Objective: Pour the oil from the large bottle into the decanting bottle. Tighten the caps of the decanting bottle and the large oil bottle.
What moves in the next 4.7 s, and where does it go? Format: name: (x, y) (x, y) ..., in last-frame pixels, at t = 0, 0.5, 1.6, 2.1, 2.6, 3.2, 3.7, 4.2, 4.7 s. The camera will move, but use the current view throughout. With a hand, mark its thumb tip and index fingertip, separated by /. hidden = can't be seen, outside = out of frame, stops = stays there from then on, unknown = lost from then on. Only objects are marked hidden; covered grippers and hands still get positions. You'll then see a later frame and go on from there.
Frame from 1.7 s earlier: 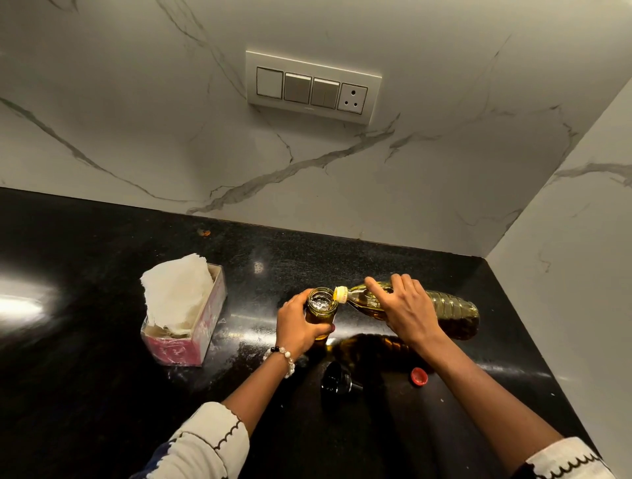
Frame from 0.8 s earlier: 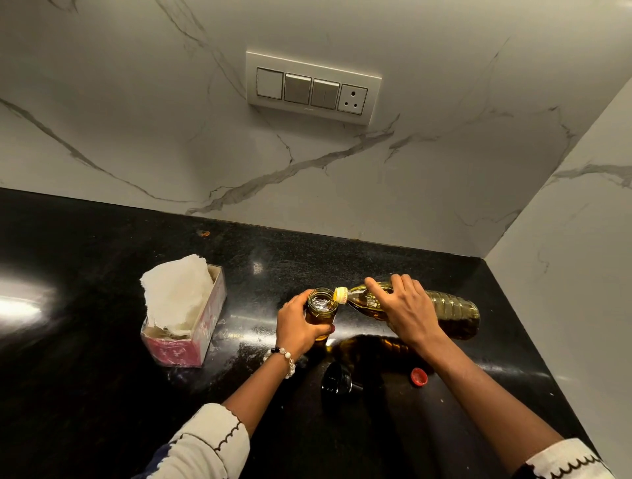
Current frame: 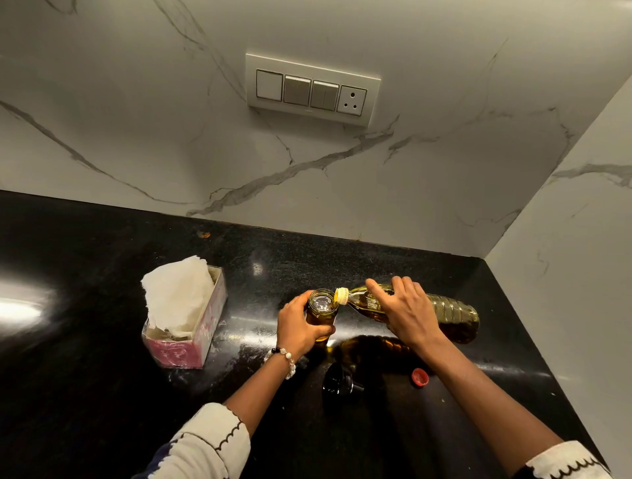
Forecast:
large plastic oil bottle: (412, 311) (406, 319) (403, 295) stops
black dispenser cap: (340, 381) (340, 381) (340, 381) (340, 381) (346, 355) (346, 312) (316, 306) stops
left hand: (336, 330)/(319, 295) (336, 329)/(319, 295) (335, 330)/(314, 295) (336, 340)/(316, 305) stops
right hand: (399, 316)/(378, 282) (390, 336)/(376, 286) (378, 293)/(426, 258) (341, 389)/(349, 356) (334, 368)/(342, 347) (330, 325)/(342, 302) (323, 321)/(314, 293) (325, 316)/(307, 282) (320, 303)/(309, 295)

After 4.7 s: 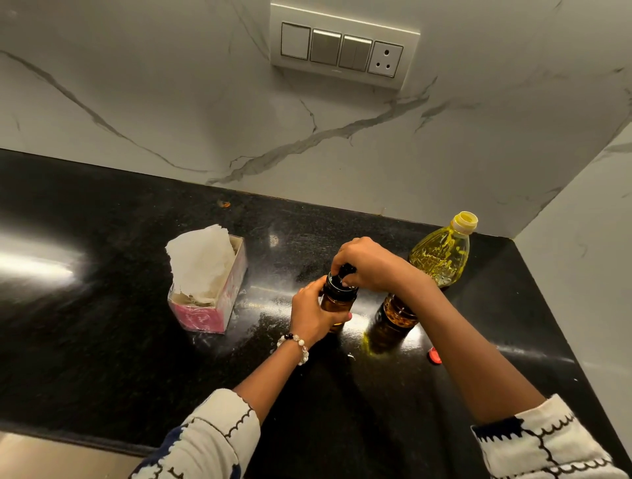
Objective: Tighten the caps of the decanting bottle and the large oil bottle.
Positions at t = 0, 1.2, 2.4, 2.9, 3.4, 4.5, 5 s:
right hand: (342, 277)/(331, 269) (327, 301)/(330, 265) (336, 301)/(329, 268) (350, 305)/(326, 283) (342, 309)/(327, 246) (339, 308)/(337, 253) (334, 306)/(339, 260)

